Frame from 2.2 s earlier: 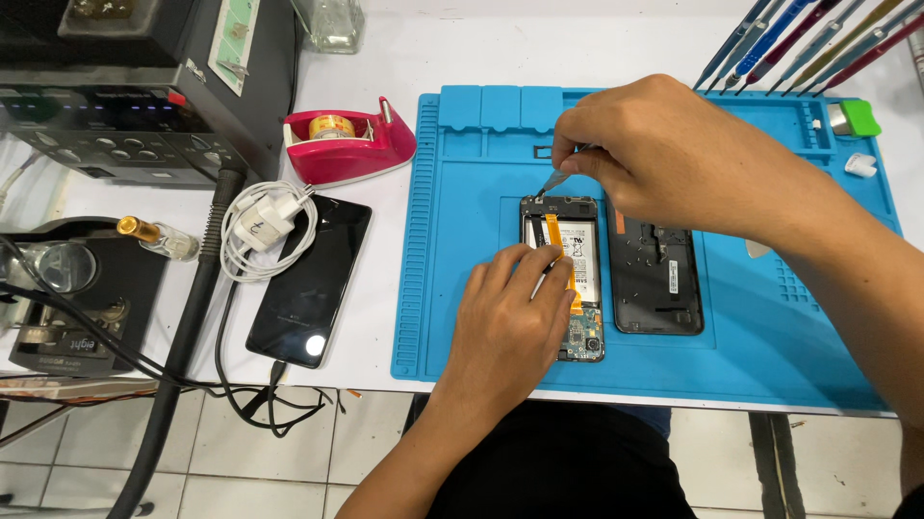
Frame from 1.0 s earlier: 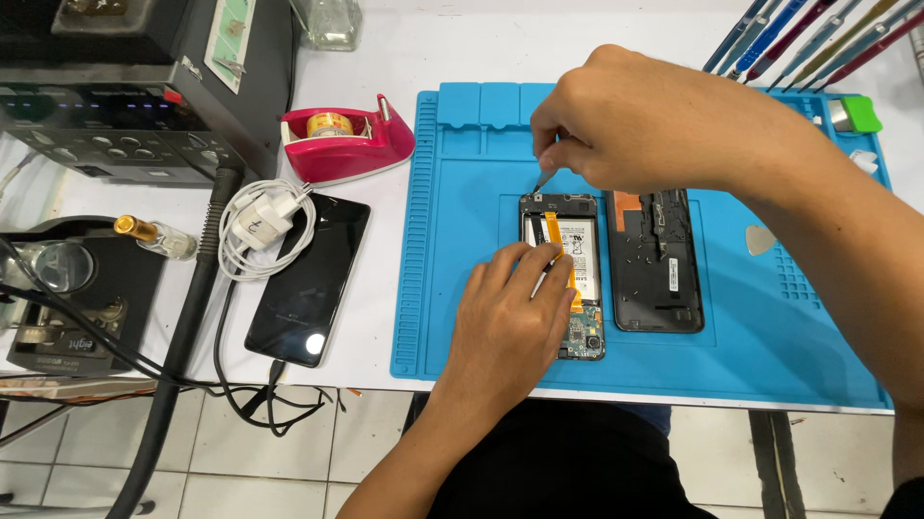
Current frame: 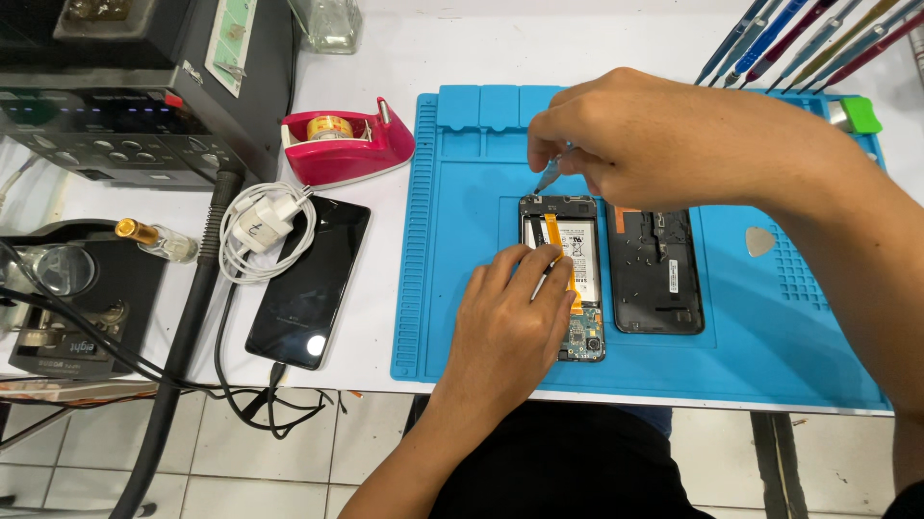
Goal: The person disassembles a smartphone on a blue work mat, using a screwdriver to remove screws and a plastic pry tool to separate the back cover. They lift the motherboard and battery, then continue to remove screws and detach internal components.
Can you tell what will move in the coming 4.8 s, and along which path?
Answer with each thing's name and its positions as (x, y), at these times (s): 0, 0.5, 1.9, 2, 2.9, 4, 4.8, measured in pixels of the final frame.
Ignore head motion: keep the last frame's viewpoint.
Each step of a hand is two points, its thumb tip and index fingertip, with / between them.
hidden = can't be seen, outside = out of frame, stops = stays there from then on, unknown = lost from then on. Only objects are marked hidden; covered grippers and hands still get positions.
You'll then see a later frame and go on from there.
silver precision screwdriver: (559, 160) (554, 175) (725, 215) (743, 229) (596, 174) (560, 183) (544, 197)
left hand: (567, 290)/(569, 257) (568, 291)/(569, 258) (593, 290)/(587, 266) (624, 296)/(612, 270) (555, 290)/(557, 253) stops
right hand: (583, 156)/(548, 169) (542, 156)/(559, 172) (745, 216)/(706, 223) (760, 229)/(721, 235) (605, 175)/(586, 181) (569, 179)/(563, 184) (584, 184)/(569, 204)

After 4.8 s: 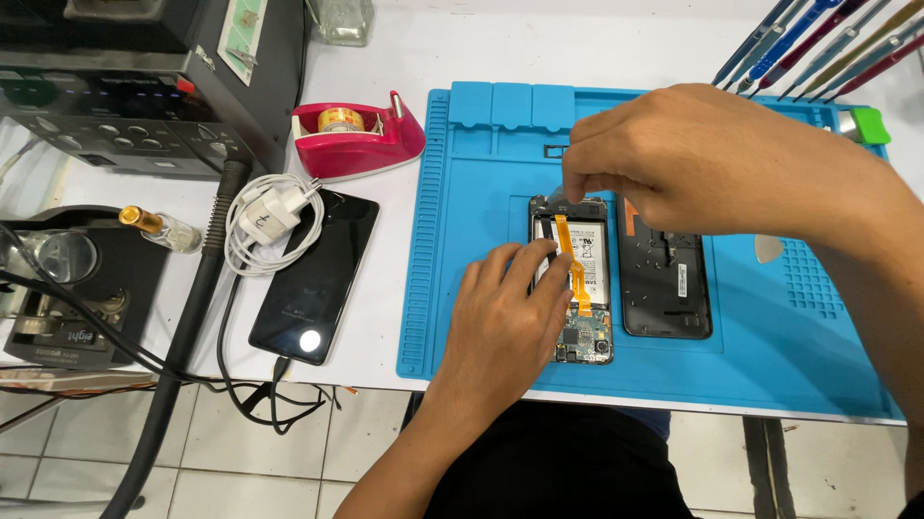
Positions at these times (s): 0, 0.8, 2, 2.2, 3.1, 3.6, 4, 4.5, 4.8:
silver precision screwdriver: (562, 195) (562, 191) (576, 174) (571, 178) (584, 170) (583, 178) (599, 174) (624, 181) (734, 229)
left hand: (567, 287)/(566, 254) (567, 288)/(567, 255) (565, 291)/(566, 255) (565, 290)/(566, 253) (566, 289)/(567, 252) (566, 290)/(565, 253) (565, 289)/(566, 252) (569, 292)/(568, 253) (588, 297)/(584, 250)
right hand: (604, 183)/(587, 202) (598, 174)/(583, 196) (556, 197)/(558, 170) (567, 185)/(582, 189) (551, 194)/(584, 181) (583, 187)/(564, 183) (565, 201)/(576, 172) (644, 179)/(615, 177) (747, 238)/(722, 220)

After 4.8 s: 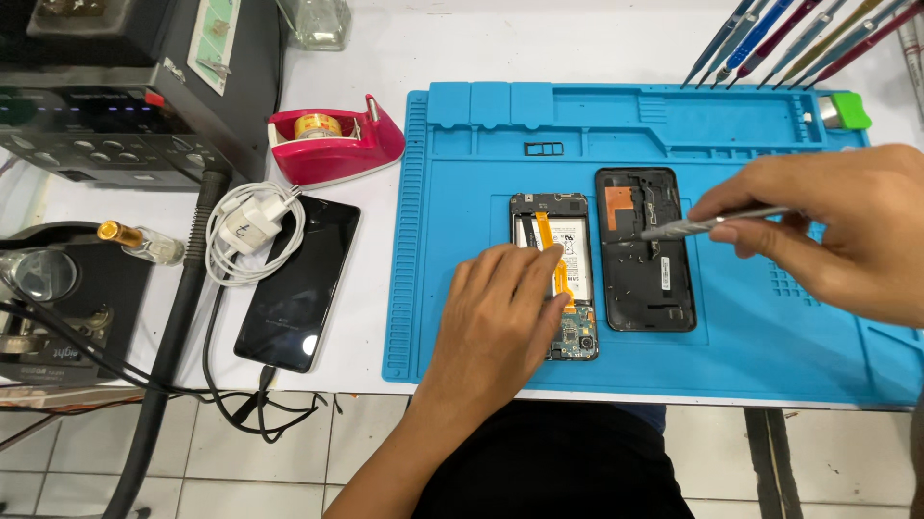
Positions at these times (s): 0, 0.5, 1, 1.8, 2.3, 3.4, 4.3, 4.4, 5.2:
silver precision screwdriver: (700, 225) (787, 287) (797, 189) (757, 203) (781, 202) stops
opened smartphone with exposed battery: (554, 277) (554, 277) (554, 277) (557, 271) (552, 256) (594, 317) (606, 294) (606, 294) (597, 282)
gray triangular pry pick: (747, 242) (747, 242) (747, 242) (747, 242) (747, 242) (751, 245) (713, 295) (720, 293) (741, 293)
small black speaker cover piece: (549, 205) (549, 205) (549, 205) (549, 205) (560, 190) (641, 238) (693, 272) (695, 272) (772, 255)
left hand: (565, 297)/(559, 250) (614, 290)/(629, 306) (588, 277)/(533, 235) (590, 294)/(537, 198) (585, 287)/(529, 181) (653, 357)/(590, 232) (612, 310)/(627, 252) (609, 308)/(631, 253) (614, 305)/(606, 227)
right hand: (719, 232)/(695, 214) (790, 301)/(761, 283) (795, 202)/(796, 186) (774, 222)/(783, 197) (840, 222)/(825, 217) (749, 260)/(788, 256) (716, 308)/(707, 293) (718, 307)/(710, 297) (735, 305)/(732, 300)

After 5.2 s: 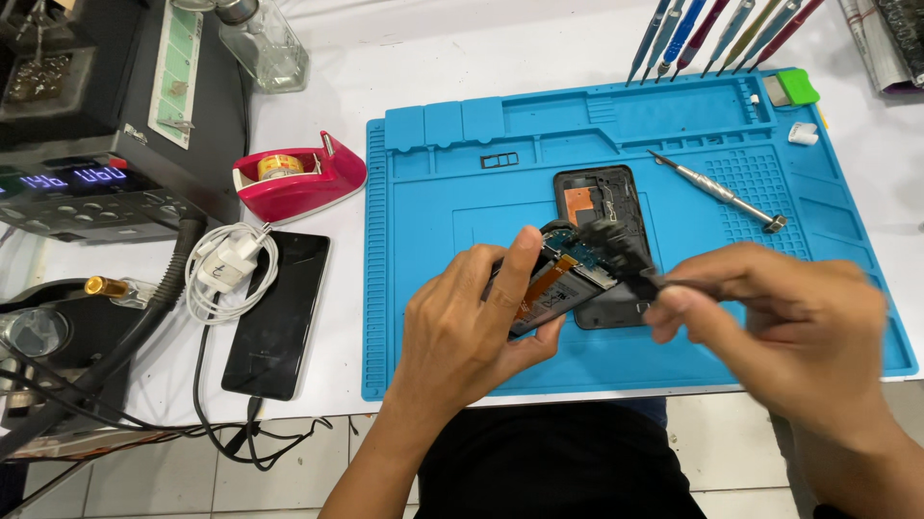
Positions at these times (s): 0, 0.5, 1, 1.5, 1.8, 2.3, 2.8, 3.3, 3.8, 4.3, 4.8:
opened smartphone with exposed battery: (549, 285) (514, 270) (509, 265) (551, 284) (565, 295) (535, 306) (525, 327) (519, 346) (524, 339) (562, 266) (554, 294)
gray triangular pry pick: (667, 284) (697, 265) (715, 253) (730, 247) stops
small black speaker cover piece: (621, 255) (606, 230) (585, 228) stops
left hand: (563, 306)/(531, 236) (541, 284)/(457, 209) (541, 287)/(443, 201) (567, 307)/(498, 209) (570, 315)/(533, 218) (541, 341)/(519, 245) (526, 374)/(528, 267) (530, 393)/(535, 295) (524, 389)/(536, 285) (536, 315)/(436, 193) (542, 300)/(551, 289)
right hand: (664, 296)/(663, 292) (646, 254)/(671, 280) (714, 260)/(726, 254) (641, 290)/(638, 244) (610, 291)/(600, 273) (620, 275)/(618, 268) (593, 306)/(587, 294) (597, 345)/(593, 328) (649, 308)/(619, 259) (652, 261)/(617, 253) (586, 296)/(579, 274)

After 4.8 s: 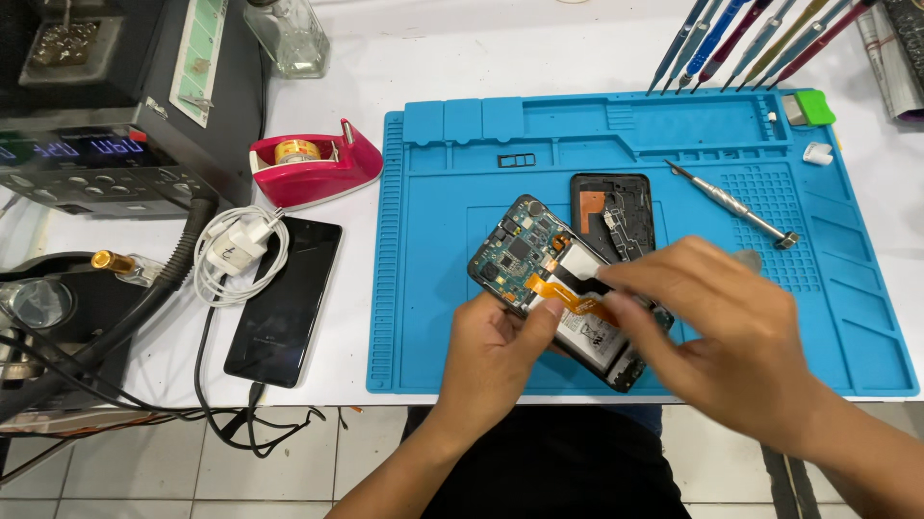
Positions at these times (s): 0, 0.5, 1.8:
opened smartphone with exposed battery: (569, 296) (553, 278) (565, 327)
left hand: (558, 301)/(565, 291) (563, 301)/(554, 338) (553, 316)/(552, 303)
right hand: (606, 298)/(600, 276) (545, 285)/(547, 286) (547, 303)/(516, 283)

